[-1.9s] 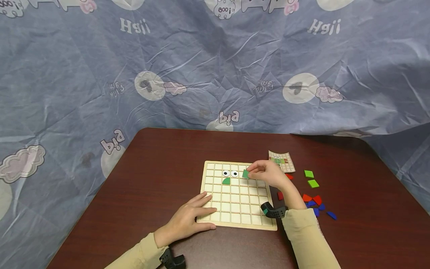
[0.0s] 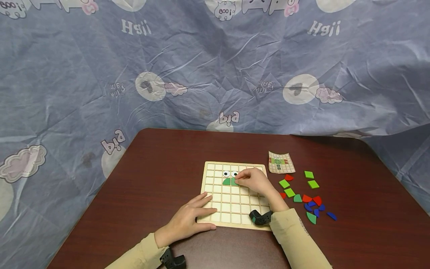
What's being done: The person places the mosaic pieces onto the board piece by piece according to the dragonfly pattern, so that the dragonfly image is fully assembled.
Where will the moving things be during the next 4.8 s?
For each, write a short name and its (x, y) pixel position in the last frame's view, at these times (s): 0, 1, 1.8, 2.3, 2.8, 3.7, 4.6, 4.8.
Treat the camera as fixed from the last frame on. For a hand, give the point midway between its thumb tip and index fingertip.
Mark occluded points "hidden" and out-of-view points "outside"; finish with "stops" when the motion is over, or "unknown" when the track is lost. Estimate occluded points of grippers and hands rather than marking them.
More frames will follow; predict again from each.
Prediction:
right hand: (240, 181) (252, 175) (285, 179) (301, 192) (303, 197) stops

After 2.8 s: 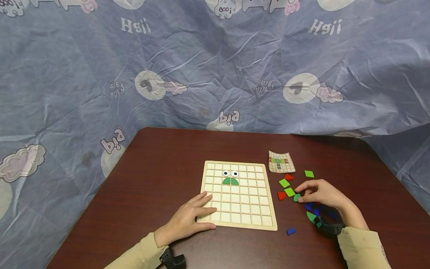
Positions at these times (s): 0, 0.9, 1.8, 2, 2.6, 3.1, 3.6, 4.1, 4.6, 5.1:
green quarter-circle mosaic piece: (297, 197) (297, 197) (299, 196) (299, 197) (294, 191) (284, 183) (265, 178) (246, 178) (234, 184) (228, 188)
right hand: (303, 196) (303, 197) (303, 198) (303, 197) (301, 191) (291, 182) (271, 177) (251, 177) (237, 180) (232, 185)

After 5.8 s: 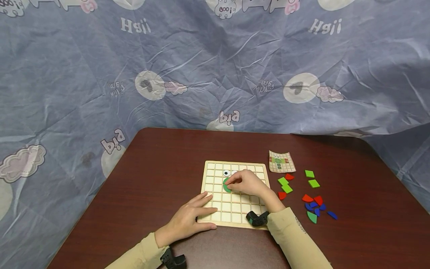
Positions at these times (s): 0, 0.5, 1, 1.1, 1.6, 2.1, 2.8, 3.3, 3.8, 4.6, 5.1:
right hand: (231, 187) (231, 188) (232, 189) (232, 189) (235, 187) (249, 182) (277, 178) (295, 181) (308, 193) (315, 211) (318, 216)

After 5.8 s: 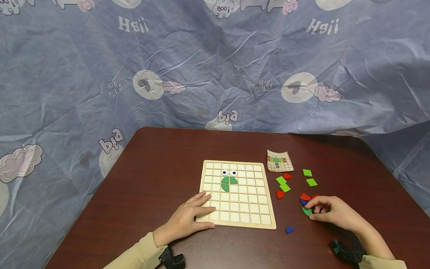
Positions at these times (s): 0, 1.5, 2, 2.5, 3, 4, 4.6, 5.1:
green quarter-circle mosaic piece: (307, 211) (304, 206) (292, 196) (271, 186) (254, 182) (233, 188) stops
right hand: (314, 213) (309, 208) (297, 199) (278, 186) (262, 182) (241, 185) stops

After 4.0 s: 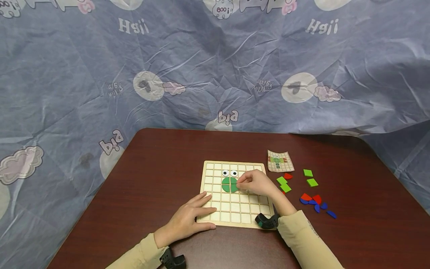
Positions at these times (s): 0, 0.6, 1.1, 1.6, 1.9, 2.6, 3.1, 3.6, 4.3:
right hand: (242, 186) (241, 186) (241, 186) (241, 186) (241, 187) (248, 183) (269, 177) (287, 174) (285, 179)

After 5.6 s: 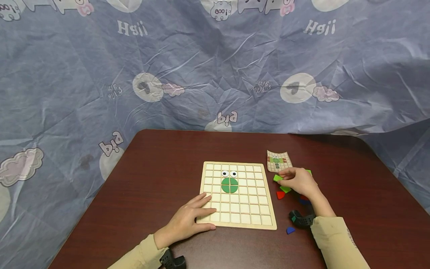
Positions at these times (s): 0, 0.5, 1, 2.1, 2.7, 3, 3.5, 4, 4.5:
lime green square mosaic piece: (277, 179) (267, 174) (252, 176) (243, 181) stops
right hand: (283, 177) (273, 174) (258, 176) (248, 181) (247, 182) (248, 183) (253, 178) (269, 171) (283, 171)

